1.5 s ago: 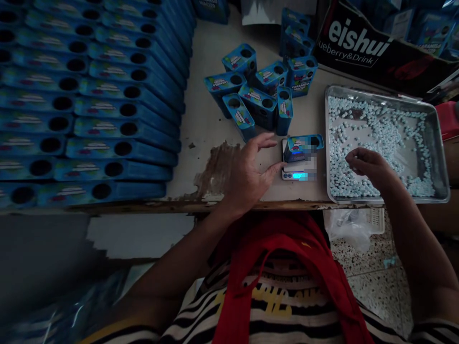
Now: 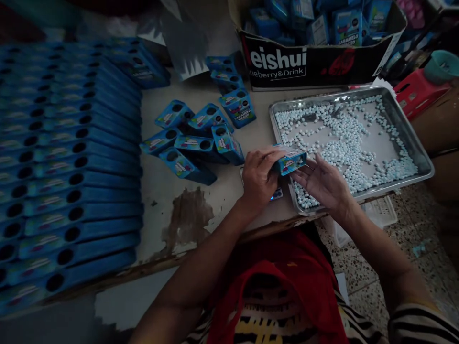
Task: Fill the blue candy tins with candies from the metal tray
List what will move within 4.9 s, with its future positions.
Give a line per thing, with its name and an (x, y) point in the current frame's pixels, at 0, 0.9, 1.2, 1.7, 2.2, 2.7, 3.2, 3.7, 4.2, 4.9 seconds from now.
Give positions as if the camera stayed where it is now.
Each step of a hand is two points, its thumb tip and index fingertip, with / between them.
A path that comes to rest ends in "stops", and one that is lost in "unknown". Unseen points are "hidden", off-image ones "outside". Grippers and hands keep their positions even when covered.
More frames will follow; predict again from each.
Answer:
blue candy tin: (290, 161) (268, 160) (256, 179) (248, 180) (248, 180) (263, 174) (259, 169) (284, 148) (134, 36) (129, 59)
left hand: (277, 164)/(286, 153) (271, 164)/(263, 153) (265, 185)/(253, 171) (249, 192)/(231, 166) (233, 192)/(215, 170) (265, 187)/(258, 153) (262, 173)/(258, 161) (280, 147)/(284, 136) (145, 48)/outside (138, 71)/(119, 52)
right hand: (313, 149)/(303, 157) (304, 161)/(301, 150) (277, 166)/(261, 165) (282, 148)/(274, 142) (314, 137)/(311, 139) (316, 145)/(309, 142) (298, 142)/(302, 144) (303, 150)/(296, 146) (303, 151)/(303, 140) (303, 147)/(305, 132)

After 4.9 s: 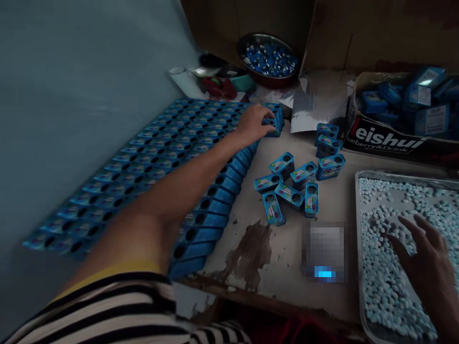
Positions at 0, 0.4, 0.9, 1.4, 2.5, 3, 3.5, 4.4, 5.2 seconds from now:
blue candy tin: (283, 166) (284, 155) (347, 255) (338, 251) (338, 251) (337, 251) (337, 250) (271, 122) (268, 131)
left hand: (275, 131)/(272, 120) (283, 158)/(283, 147) (339, 264)/(354, 242) (281, 287)/(286, 258) (325, 277)/(315, 236) (332, 272)/(324, 239) (332, 271)/(326, 243) (271, 125)/(269, 113) (302, 174)/(312, 161)
right hand: (390, 235)/(395, 216) (389, 234)/(389, 222) (370, 237)/(392, 209) (369, 266)/(368, 247) (391, 266)/(403, 266) (351, 270)/(357, 268) (356, 261)/(354, 263) (413, 233)/(417, 240) (408, 229)/(409, 236)

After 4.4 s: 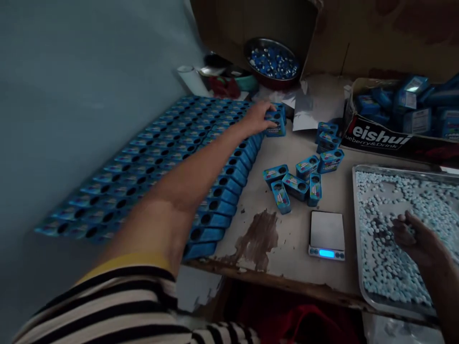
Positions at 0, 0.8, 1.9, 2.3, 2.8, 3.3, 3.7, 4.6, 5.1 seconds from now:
blue candy tin: (275, 120) (271, 129) (271, 129) (271, 129) (271, 129) (271, 129) (271, 129) (271, 129) hidden
blue candy tin: (308, 167) (311, 163) (335, 228) (335, 228) (335, 228) (335, 226) (357, 228) (345, 225) (273, 133)
left hand: (277, 123)/(275, 112) (306, 167)/(314, 156) (295, 253)/(305, 229) (286, 249)/(294, 219) (295, 241)/(297, 210) (326, 239)/(321, 211) (351, 239)/(367, 235) (360, 243)/(344, 222) (280, 134)/(275, 123)
right hand: (401, 215)/(405, 222) (397, 213)/(398, 219) (381, 234)/(388, 232) (363, 234)/(368, 229) (351, 228)/(357, 226) (351, 226)/(357, 224) (391, 231)/(385, 225) (378, 223)/(386, 233) (382, 214)/(384, 212)

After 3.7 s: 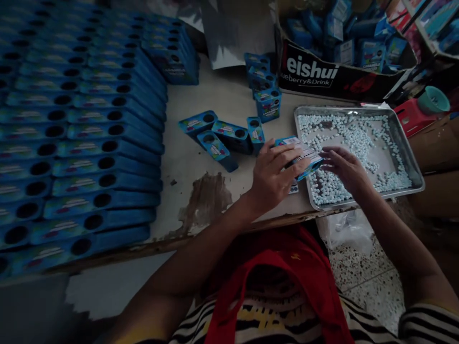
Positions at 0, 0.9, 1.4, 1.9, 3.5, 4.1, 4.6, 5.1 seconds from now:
blue candy tin: (301, 161) (291, 162) (179, 70) (170, 66) (173, 73) stops
blue candy tin: (256, 134) (256, 134) (256, 134) (256, 134) (256, 134) (256, 134) (307, 160) (330, 150)
left hand: (295, 168)/(307, 161) (302, 167)/(286, 155) (187, 67)/(171, 47) (207, 72)/(176, 53) (246, 190)/(249, 174) (271, 181)/(260, 161) (305, 162)/(314, 156) (336, 148)/(337, 150)
right hand: (325, 154)/(322, 152) (312, 144)/(321, 154) (321, 147)/(324, 148) (261, 145)/(254, 111) (326, 176)/(326, 175) (322, 169)/(326, 167) (323, 149)/(320, 154) (331, 142)/(323, 152)

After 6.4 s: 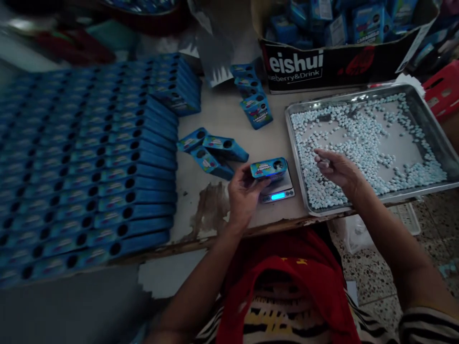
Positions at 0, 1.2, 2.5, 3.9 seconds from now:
blue candy tin: (269, 172) (250, 178) (250, 178) (264, 175)
left hand: (271, 177)/(255, 164) (203, 222)/(182, 204) (224, 213)/(219, 201) (265, 184)/(259, 159)
right hand: (314, 152)/(317, 151) (260, 161)/(266, 156) (255, 171)/(263, 165) (262, 157)/(267, 157)

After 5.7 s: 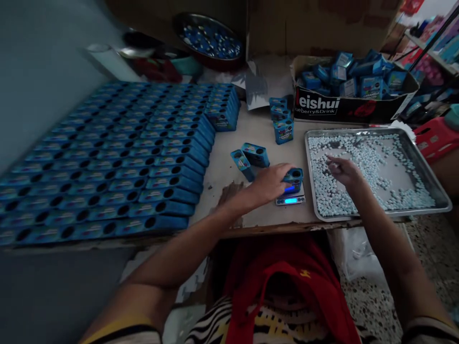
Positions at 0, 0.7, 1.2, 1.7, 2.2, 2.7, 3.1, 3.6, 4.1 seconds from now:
blue candy tin: (290, 179) (285, 180) (285, 180) (285, 180) (285, 180) (287, 179) (286, 178) (295, 177) (217, 122)
left hand: (289, 184)/(299, 172) (249, 196)/(249, 172) (250, 203)/(247, 177) (270, 196)/(267, 171) (279, 196)/(276, 171) (292, 186)/(286, 167) (285, 177)/(286, 178) (295, 185)/(301, 173) (222, 123)/(225, 112)
right hand: (327, 156)/(333, 156) (298, 163)/(301, 161) (290, 159)/(298, 159) (292, 161)/(300, 163) (289, 175)/(289, 174) (297, 155)/(305, 160) (311, 163)/(315, 166) (291, 135)/(299, 149) (258, 154)/(261, 154)

